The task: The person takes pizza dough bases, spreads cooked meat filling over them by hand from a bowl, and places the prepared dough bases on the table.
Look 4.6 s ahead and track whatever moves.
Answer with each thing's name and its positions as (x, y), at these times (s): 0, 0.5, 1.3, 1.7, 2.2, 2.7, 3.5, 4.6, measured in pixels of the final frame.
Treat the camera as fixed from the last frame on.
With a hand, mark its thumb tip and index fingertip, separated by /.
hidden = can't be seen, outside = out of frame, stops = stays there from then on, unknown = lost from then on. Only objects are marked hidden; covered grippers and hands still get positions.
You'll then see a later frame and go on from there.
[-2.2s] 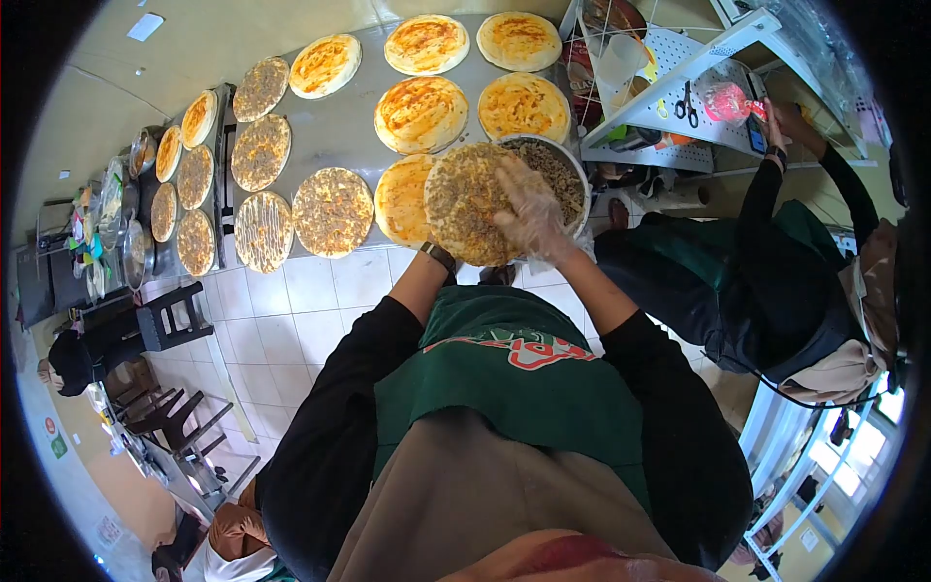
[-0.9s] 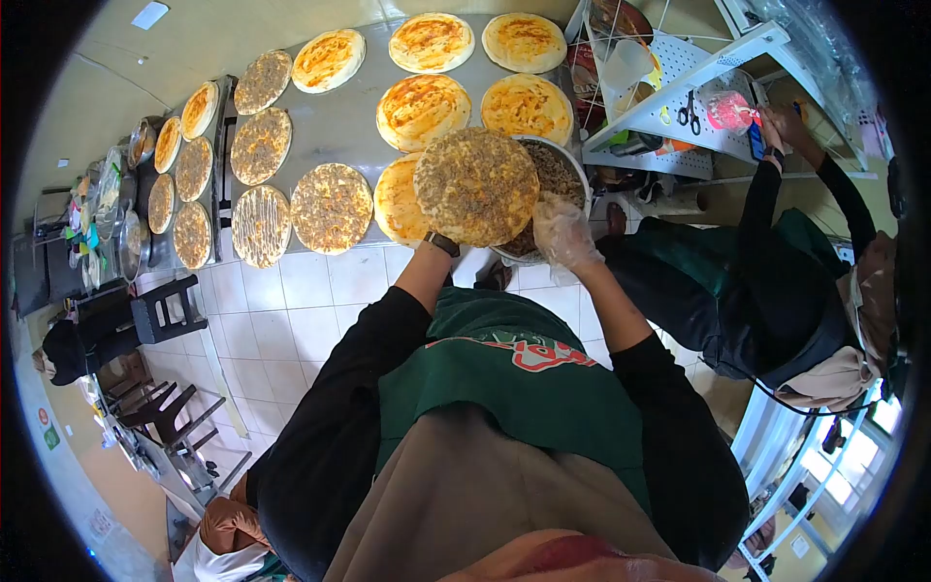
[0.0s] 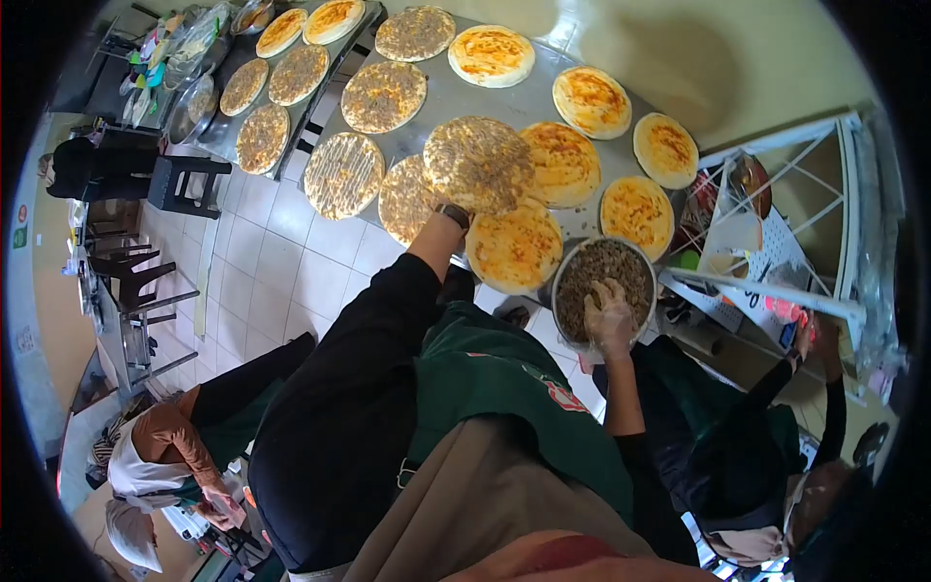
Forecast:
round pizza base with meat topping: (477, 164) (468, 124) stops
left hand: (447, 151)/(470, 137) (426, 123)/(456, 108) (568, 302)/(572, 265) (586, 341)/(575, 327) (586, 339)/(577, 333) (429, 62)/(442, 80) (434, 45)/(451, 67) unknown
right hand: (591, 299)/(596, 283) (589, 284)/(597, 274) (615, 280)/(632, 275) (623, 293)/(637, 288) (586, 283)/(631, 267) (598, 274)/(609, 262) (599, 284)/(614, 275) (601, 291)/(626, 279)

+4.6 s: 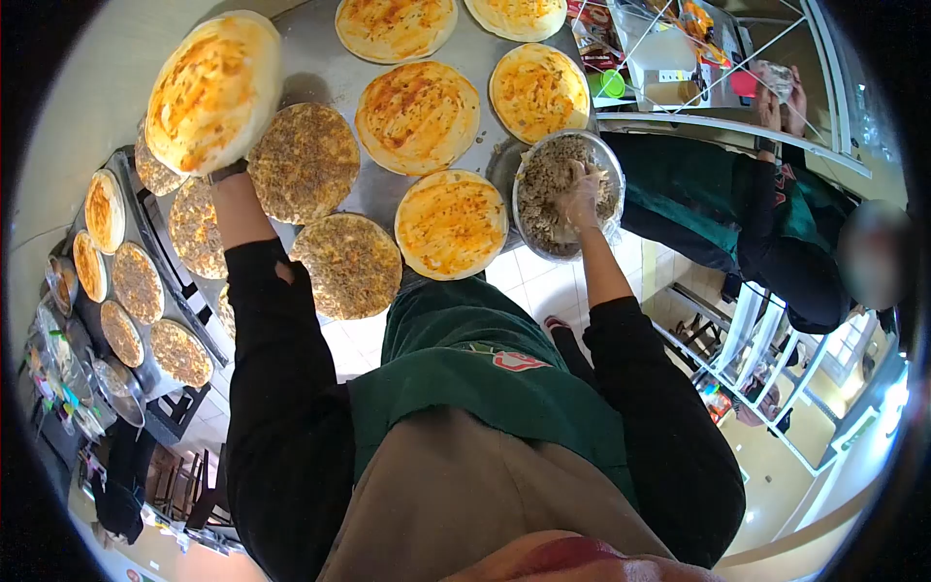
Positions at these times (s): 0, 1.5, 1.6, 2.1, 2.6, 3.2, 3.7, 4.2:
right hand: (558, 191)/(572, 161) (558, 185)/(542, 169) (567, 187)/(552, 173) (592, 214)/(577, 192) (596, 257)/(590, 218) (605, 257)/(602, 212) (598, 213)/(596, 178) (634, 208)/(596, 196)

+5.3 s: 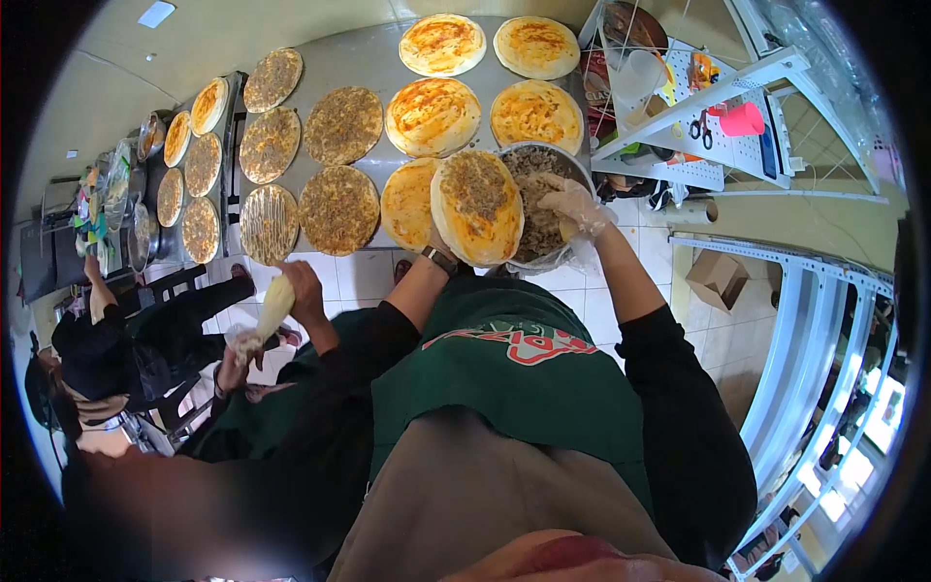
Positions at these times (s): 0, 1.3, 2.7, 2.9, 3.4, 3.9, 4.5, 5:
round sauced pizza base: (477, 207) (504, 223) (472, 223) (466, 218) (500, 211) (502, 220) (510, 222) hidden
left hand: (440, 181)/(479, 172) (467, 191)/(501, 181) (443, 193)/(473, 177) (440, 190)/(471, 176) (467, 177)/(502, 165) (466, 183)/(499, 171) (474, 182)/(507, 172) unknown
right hand: (539, 201)/(528, 184) (518, 219)/(517, 182) (536, 221)/(528, 195) (531, 208)/(526, 195) (537, 191)/(528, 173) (546, 218)/(541, 182) (537, 182)/(542, 165) (545, 187)/(538, 179)

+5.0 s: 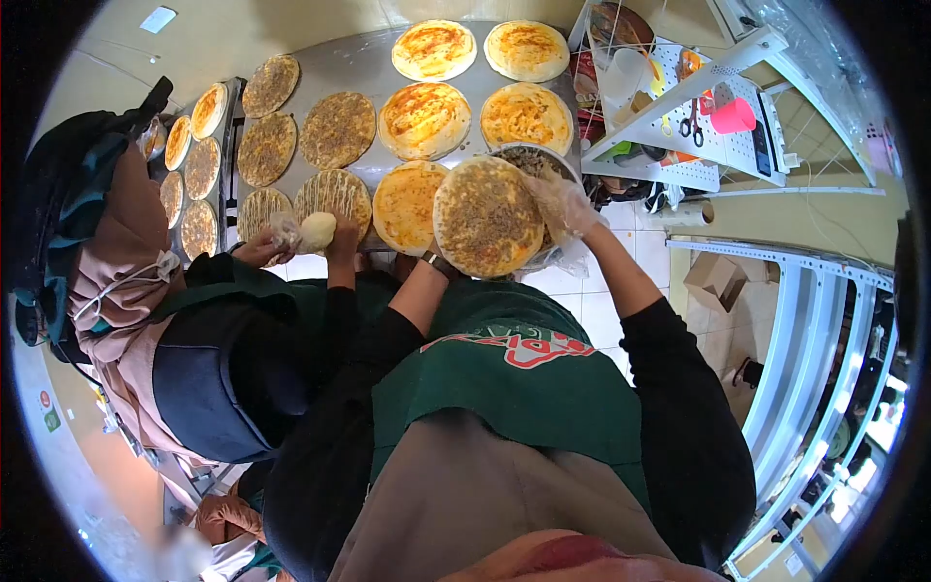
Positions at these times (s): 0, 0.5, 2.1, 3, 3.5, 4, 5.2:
right hand: (530, 187)/(525, 180) (535, 178)/(526, 182) (522, 217)/(516, 205) (530, 213)/(530, 186) (517, 212)/(519, 171) (481, 227)/(467, 193) (556, 221)/(558, 215)

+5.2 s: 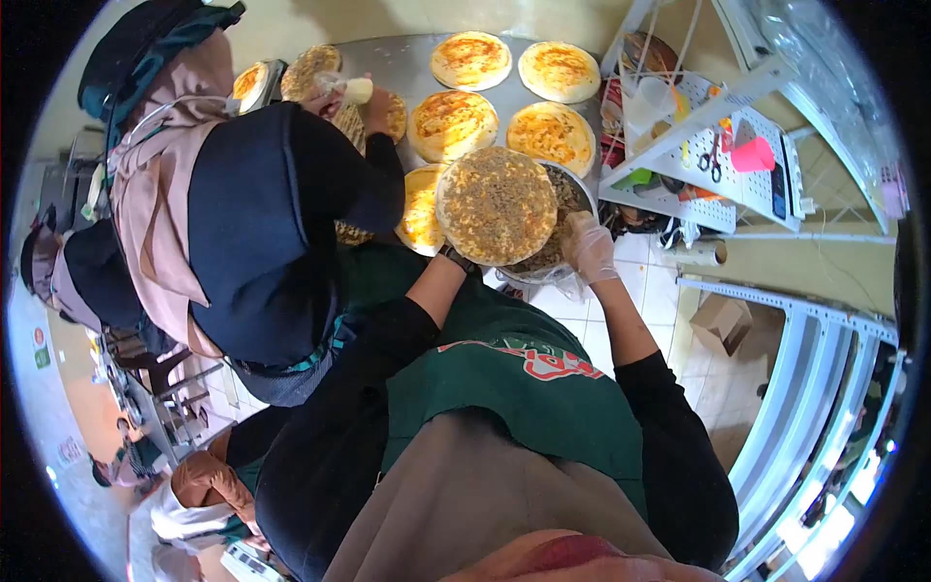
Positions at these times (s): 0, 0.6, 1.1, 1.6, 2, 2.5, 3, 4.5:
round sauced pizza base: (420, 210) (420, 210) (420, 210) (420, 210) (420, 210) (420, 210) (415, 201) (494, 244)
right hand: (567, 235)/(569, 230) (542, 237)/(540, 204) (540, 237)/(539, 208) (540, 236)/(541, 208) (541, 230)/(539, 199) (522, 227)/(505, 212) (527, 223)/(515, 194) (511, 216)/(505, 208)

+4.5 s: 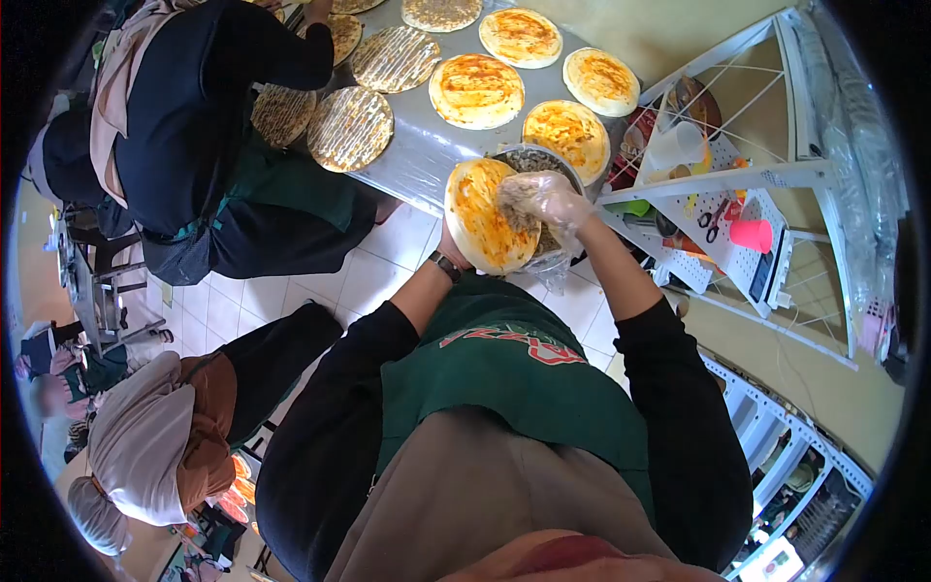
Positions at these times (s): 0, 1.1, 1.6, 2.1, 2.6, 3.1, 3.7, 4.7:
round sauced pizza base: (492, 215) (500, 237) (490, 226) (499, 226) (453, 217) (487, 213) (491, 224) (511, 208)
left hand: (461, 184)/(501, 177) (466, 204)/(501, 201) (455, 196)/(491, 185) (472, 192)/(507, 186) (422, 200)/(457, 186) (456, 182)/(494, 174) (457, 189)/(495, 182) (478, 188)/(508, 181)
right hand: (507, 196)/(502, 186) (528, 204)/(537, 179) (518, 244)/(532, 201) (578, 188)/(544, 180) (518, 211)/(513, 192) (517, 192)/(511, 178) (507, 236)/(505, 198) (585, 177)/(541, 171)

